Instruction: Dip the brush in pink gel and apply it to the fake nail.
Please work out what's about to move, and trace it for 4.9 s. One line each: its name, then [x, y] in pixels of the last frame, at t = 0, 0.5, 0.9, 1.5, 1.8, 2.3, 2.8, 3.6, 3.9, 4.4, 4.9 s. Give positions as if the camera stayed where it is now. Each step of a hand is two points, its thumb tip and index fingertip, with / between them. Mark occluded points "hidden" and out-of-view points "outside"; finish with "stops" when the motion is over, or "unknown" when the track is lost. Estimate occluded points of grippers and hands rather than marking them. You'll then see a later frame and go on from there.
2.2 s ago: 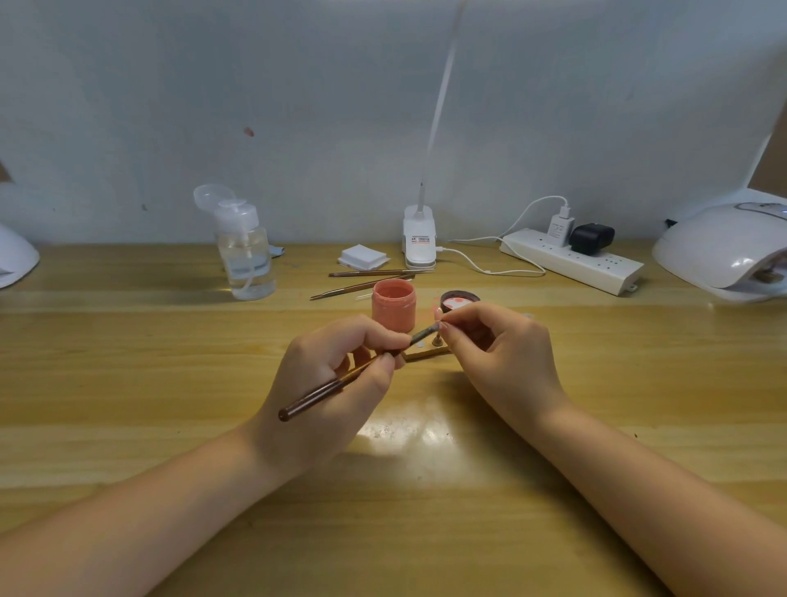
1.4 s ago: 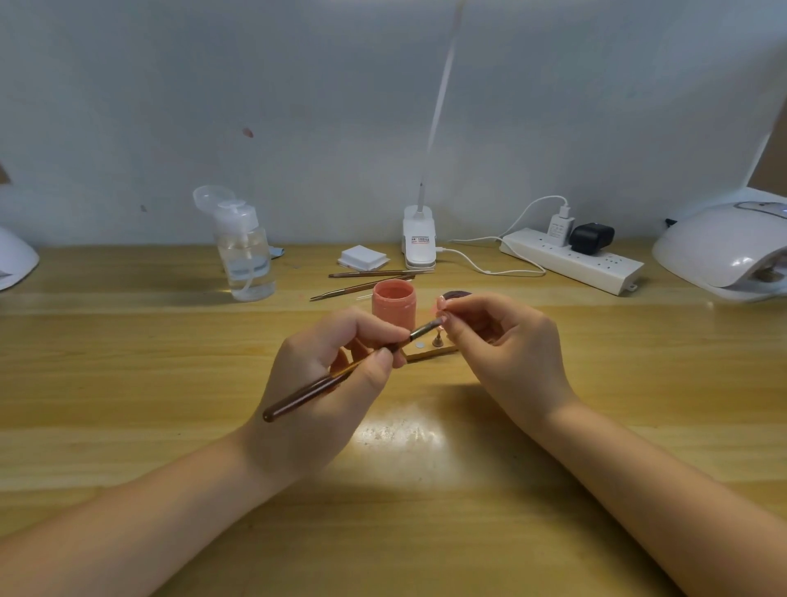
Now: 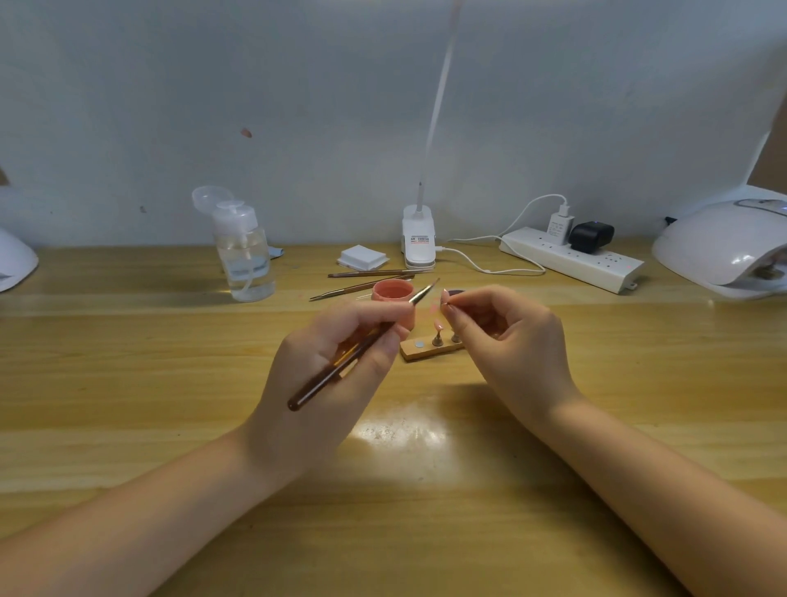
brown-handled nail brush: [365, 343] [360, 365] [358, 368] [358, 344] [355, 343] [366, 347] [362, 349] [363, 356] [363, 352] [352, 351] [364, 321]
left hand: [408, 330]/[413, 304] [383, 340]/[415, 332] [383, 343]/[407, 340] [388, 326]/[405, 317] [384, 326]/[401, 314] [392, 331]/[415, 312] [391, 330]/[408, 318] [390, 336]/[412, 324] [390, 334]/[412, 321] [380, 330]/[402, 323] [385, 308]/[397, 292]
right hand: [445, 312]/[444, 303] [447, 313]/[446, 304] [445, 314]/[444, 305] [440, 319]/[437, 308] [439, 319]/[437, 307] [441, 316]/[437, 304] [439, 319]/[437, 307] [443, 318]/[441, 305] [443, 316]/[441, 305] [452, 310]/[449, 298] [433, 318]/[434, 322]

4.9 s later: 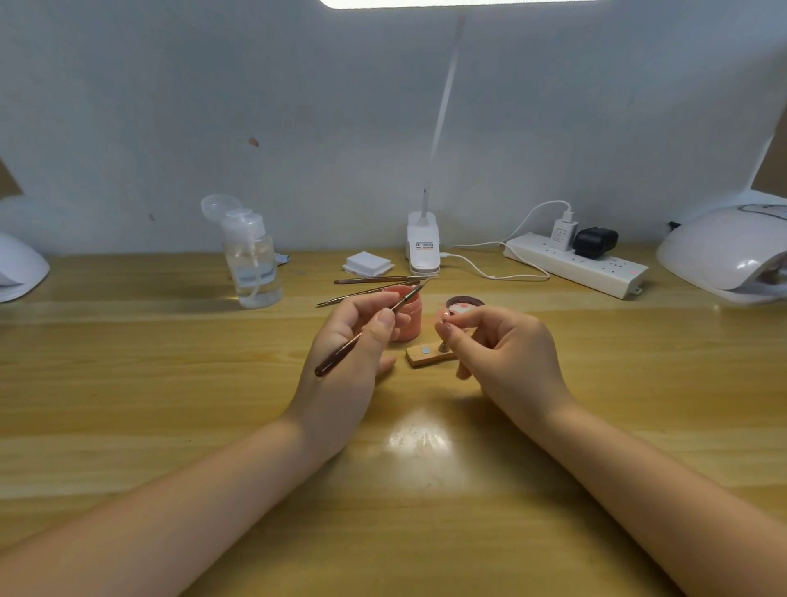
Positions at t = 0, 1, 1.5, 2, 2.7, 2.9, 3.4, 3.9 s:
brown-handled nail brush: [371, 327] [380, 371] [391, 357] [380, 361] [375, 370] [382, 357] [389, 357] [378, 372]
pink fake nail on metal stand: [445, 319] [456, 314] [456, 311] [459, 309] [456, 311] [456, 309] stops
left hand: [392, 315]/[404, 299] [401, 348]/[423, 336] [415, 344]/[426, 322] [402, 343]/[421, 329] [396, 348]/[417, 338] [402, 338]/[423, 321] [411, 343]/[428, 323] [401, 347]/[422, 337]
right hand: [440, 324]/[440, 328] [451, 322]/[449, 316] [451, 322]/[447, 313] [454, 319]/[451, 309] [452, 320]/[447, 313] [450, 319]/[449, 312] [450, 320]/[446, 311] [456, 314]/[452, 308]

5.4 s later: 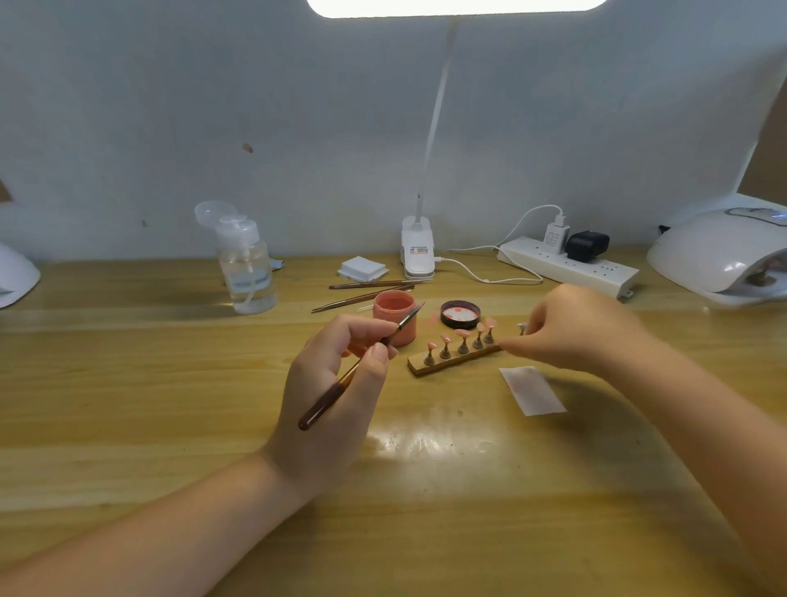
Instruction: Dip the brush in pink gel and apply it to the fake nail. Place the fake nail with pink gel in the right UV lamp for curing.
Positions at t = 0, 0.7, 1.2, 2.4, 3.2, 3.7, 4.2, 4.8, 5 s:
brown-handled nail brush: [363, 364] [366, 366] [362, 361] [622, 317] [631, 315] [618, 313] [598, 308] [615, 311] [614, 309]
wooden holder with pink nails: [457, 357] [455, 360] [456, 368] outside outside [774, 279] [764, 282] stops
left hand: [386, 344]/[403, 331] [387, 348]/[403, 333] [386, 342]/[401, 328] [639, 304]/[661, 295] [649, 303]/[664, 296] [636, 299]/[650, 292] [619, 288]/[625, 283] [630, 297]/[643, 292] [630, 291]/[650, 284]
right hand: [498, 335]/[531, 347] [485, 351]/[488, 334] [493, 370]/[498, 358] outside [786, 301]/outside [755, 286]/[769, 303] [777, 224]/[770, 203] [777, 231]/[786, 210] [749, 244]/[743, 228]

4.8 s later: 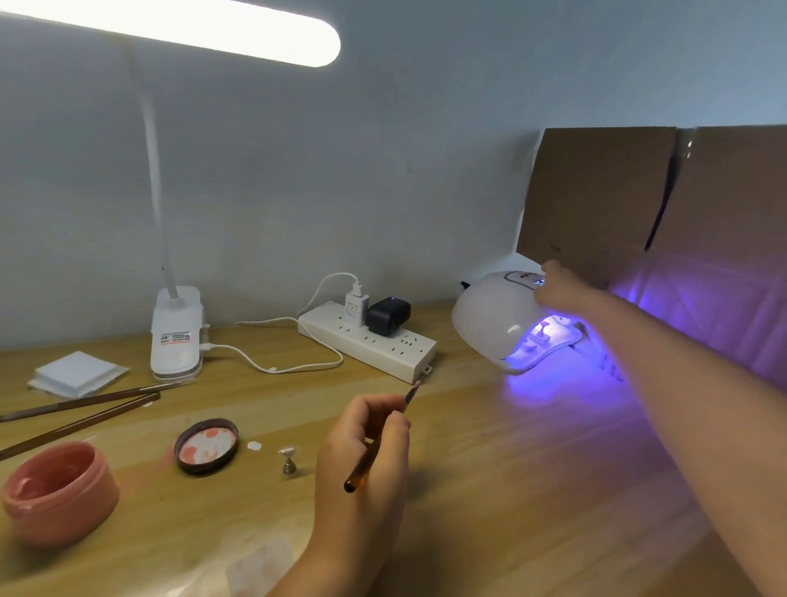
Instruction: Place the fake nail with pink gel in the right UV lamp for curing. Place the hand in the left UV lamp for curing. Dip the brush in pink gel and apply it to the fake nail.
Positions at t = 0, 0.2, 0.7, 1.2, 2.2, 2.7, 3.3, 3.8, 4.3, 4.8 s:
brown-handled nail brush: [384, 436] [385, 431] [131, 546] outside outside outside outside outside [235, 437] [150, 496]
clear fake nail on metal stand: hidden hidden hidden hidden hidden hidden hidden hidden [77, 503] [139, 542]
left hand: [398, 416]/[414, 405] [403, 402]/[418, 399] [156, 545]/[159, 510] outside unknown
right hand: [543, 294]/[548, 274] [521, 313]/[517, 296] [210, 496]/[83, 484] outside outside outside outside outside [230, 454]/[230, 392] [154, 498]/[149, 438]

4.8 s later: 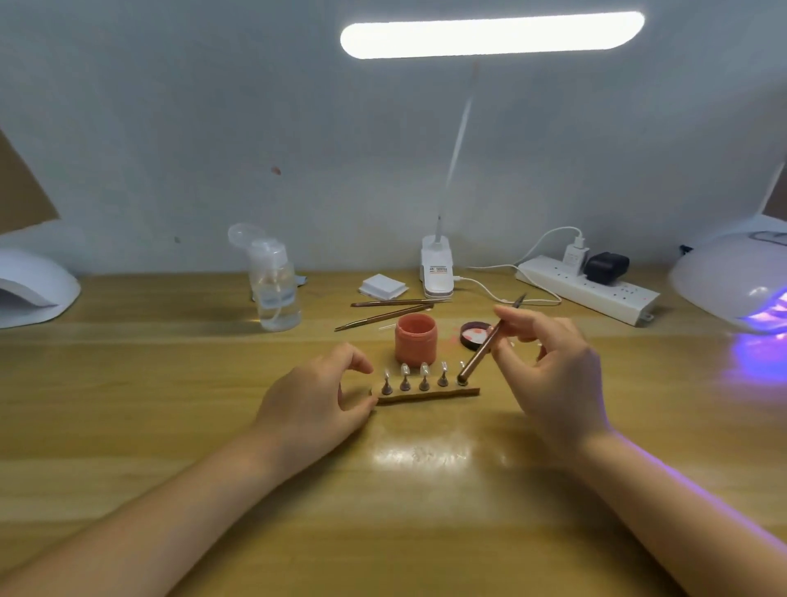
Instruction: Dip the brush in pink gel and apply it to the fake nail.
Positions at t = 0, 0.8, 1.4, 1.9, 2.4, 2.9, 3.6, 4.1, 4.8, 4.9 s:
brown-handled nail brush: [492, 336] [367, 371] [362, 269] [392, 287] [397, 294] [381, 288] [391, 289] [366, 271] [406, 388] [408, 388]
clear fake nail on metal stand: [462, 373] [462, 374] [463, 371] [460, 371] [472, 351] [467, 353] [463, 355] [466, 350] stops
left hand: [377, 399]/[371, 374] [381, 371]/[389, 354] [377, 264]/[384, 274] [404, 292]/[407, 304] [408, 298]/[408, 312] [395, 286]/[400, 302] [399, 287]/[401, 308] [377, 271]/[390, 269] [432, 376]/[443, 350] [432, 377]/[441, 352]
right hand: [492, 339]/[494, 303] [480, 359]/[490, 338] [455, 370]/[453, 364] [457, 371]/[457, 368] [470, 359]/[466, 351] [463, 363]/[461, 352] [463, 364]/[459, 355] [465, 359]/[464, 350] [467, 356]/[464, 343] [467, 356]/[464, 343]

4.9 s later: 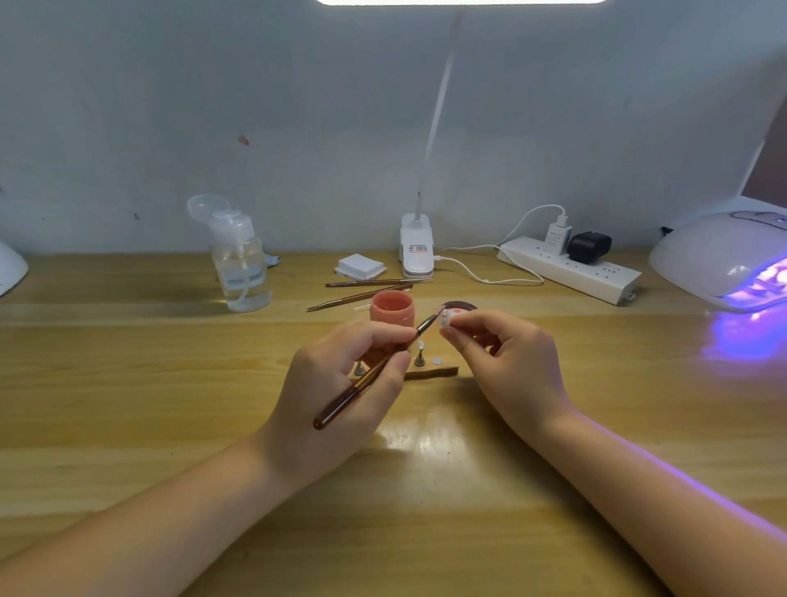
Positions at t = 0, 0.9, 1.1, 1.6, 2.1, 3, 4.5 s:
brown-handled nail brush: [380, 366] [383, 367] [370, 380] [326, 243] [385, 261] [345, 320] [371, 368]
left hand: [406, 352]/[415, 326] [409, 355]/[424, 337] [402, 361]/[413, 359] [355, 249]/[369, 257] [392, 282]/[386, 279] [371, 299]/[377, 304] [402, 351]/[411, 338]

